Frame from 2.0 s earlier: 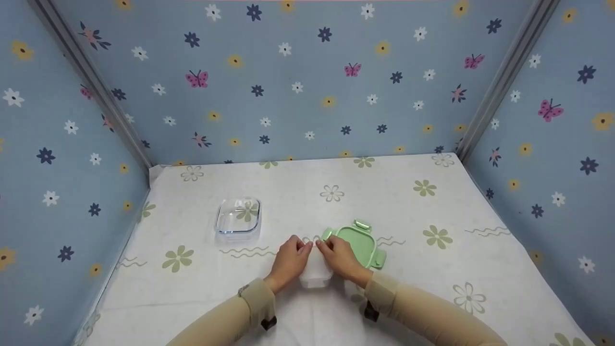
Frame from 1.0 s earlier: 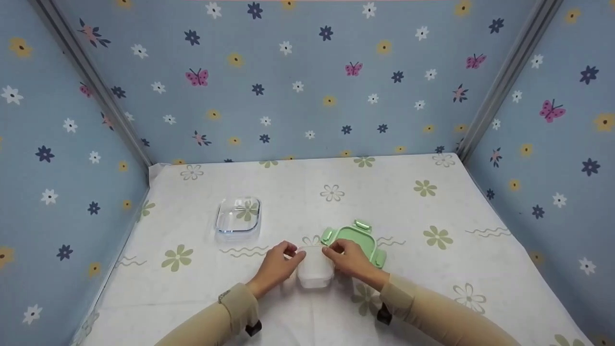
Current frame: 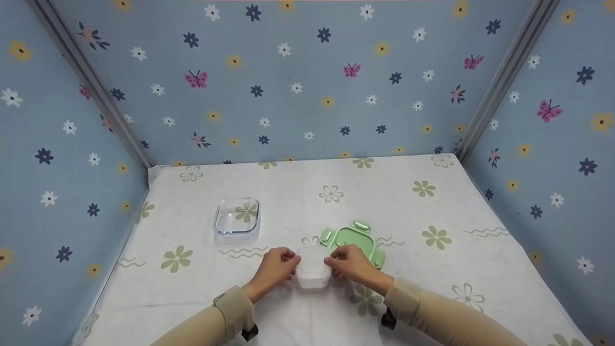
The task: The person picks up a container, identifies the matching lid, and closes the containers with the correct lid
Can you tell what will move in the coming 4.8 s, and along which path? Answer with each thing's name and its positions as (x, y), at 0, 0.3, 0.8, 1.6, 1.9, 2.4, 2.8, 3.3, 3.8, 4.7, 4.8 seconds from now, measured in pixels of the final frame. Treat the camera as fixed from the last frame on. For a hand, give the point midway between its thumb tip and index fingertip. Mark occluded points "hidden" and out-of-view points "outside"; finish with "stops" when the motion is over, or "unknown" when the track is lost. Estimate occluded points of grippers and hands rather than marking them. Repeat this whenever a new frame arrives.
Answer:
small white plastic container: (313, 266) (311, 263) (310, 239) (311, 214) stops
left hand: (293, 254) (291, 248) (290, 224) (291, 200) (291, 196) (292, 199) (292, 201) (292, 202) (288, 202) (279, 208) (277, 209)
right hand: (319, 257) (317, 252) (314, 228) (316, 203) (316, 199) (316, 199) (315, 202) (316, 203) (319, 200) (307, 205) (305, 207)

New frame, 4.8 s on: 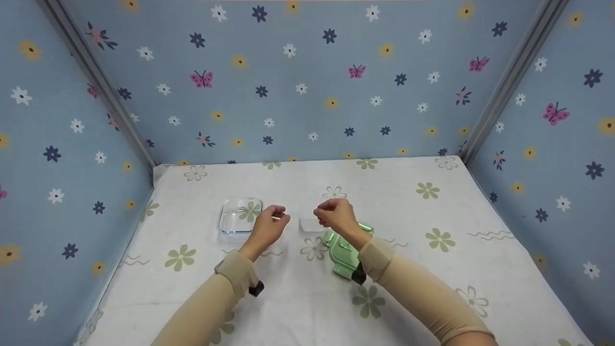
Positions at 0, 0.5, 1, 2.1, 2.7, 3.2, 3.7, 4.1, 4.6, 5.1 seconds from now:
left hand: (281, 209) (268, 207) (253, 207) (218, 204) (210, 209) (210, 212) (211, 216) stops
right hand: (308, 207) (297, 213) (284, 216) (269, 213) (262, 216) (259, 217) (254, 219) stops

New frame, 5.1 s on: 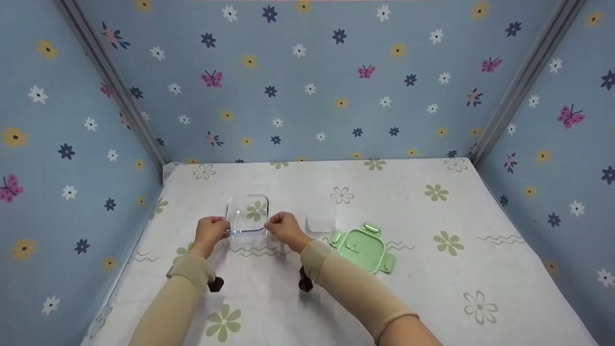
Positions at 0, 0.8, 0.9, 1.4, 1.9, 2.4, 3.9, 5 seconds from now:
clear square glass container: (247, 215) (255, 204) (258, 204) (268, 202) (272, 203) (284, 208) (310, 233) (316, 253)
left hand: (221, 219) (230, 205) (232, 204) (242, 203) (247, 206) (258, 207) (284, 229) (290, 248)
right hand: (261, 220) (271, 210) (273, 209) (284, 206) (289, 204) (299, 205) (326, 231) (331, 253)

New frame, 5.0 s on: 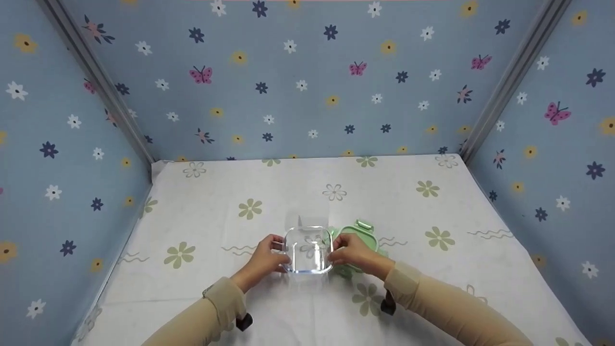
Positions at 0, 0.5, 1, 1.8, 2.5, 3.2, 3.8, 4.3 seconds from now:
clear square glass container: (308, 251) (309, 257) (307, 262) stops
right hand: (324, 251) (325, 257) (325, 262) (335, 242) (354, 228) (361, 225) stops

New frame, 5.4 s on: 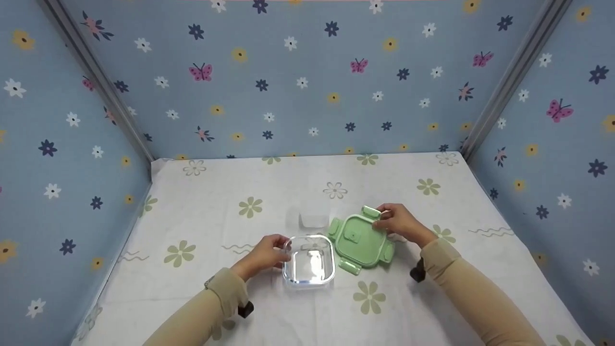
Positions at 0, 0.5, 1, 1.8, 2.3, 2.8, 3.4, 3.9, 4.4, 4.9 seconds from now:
green lid with locking flaps: (361, 240) (368, 232) (367, 226) (358, 223) (347, 225) (334, 227) (327, 229) (323, 224) (323, 228) (323, 234)
left hand: (284, 247) (284, 246) (284, 246) (292, 220) (304, 217) (309, 220) (304, 225) (296, 224) (292, 229) (294, 235)
right hand: (366, 217) (373, 210) (371, 206) (364, 209) (354, 213) (345, 219) (338, 225) (345, 211) (341, 212) (333, 223)

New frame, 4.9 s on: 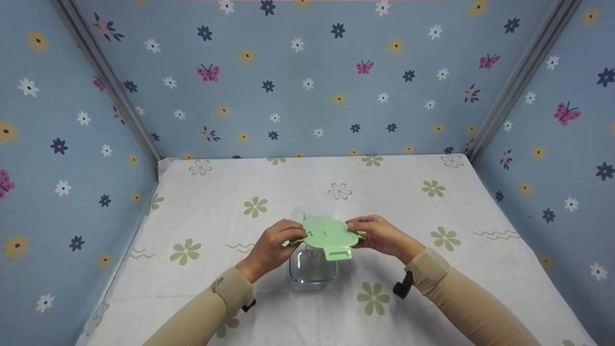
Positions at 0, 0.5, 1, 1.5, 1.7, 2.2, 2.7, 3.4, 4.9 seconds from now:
green lid with locking flaps: (328, 234) (325, 236) (324, 237) (322, 244) (320, 250) (317, 256) (315, 259) stops
left hand: (299, 235) (296, 233) (290, 230) (288, 230) (288, 236) (286, 244) (284, 248) (283, 244) (296, 239)
right hand: (338, 224) (336, 227) (338, 226) (336, 232) (334, 237) (331, 244) stops

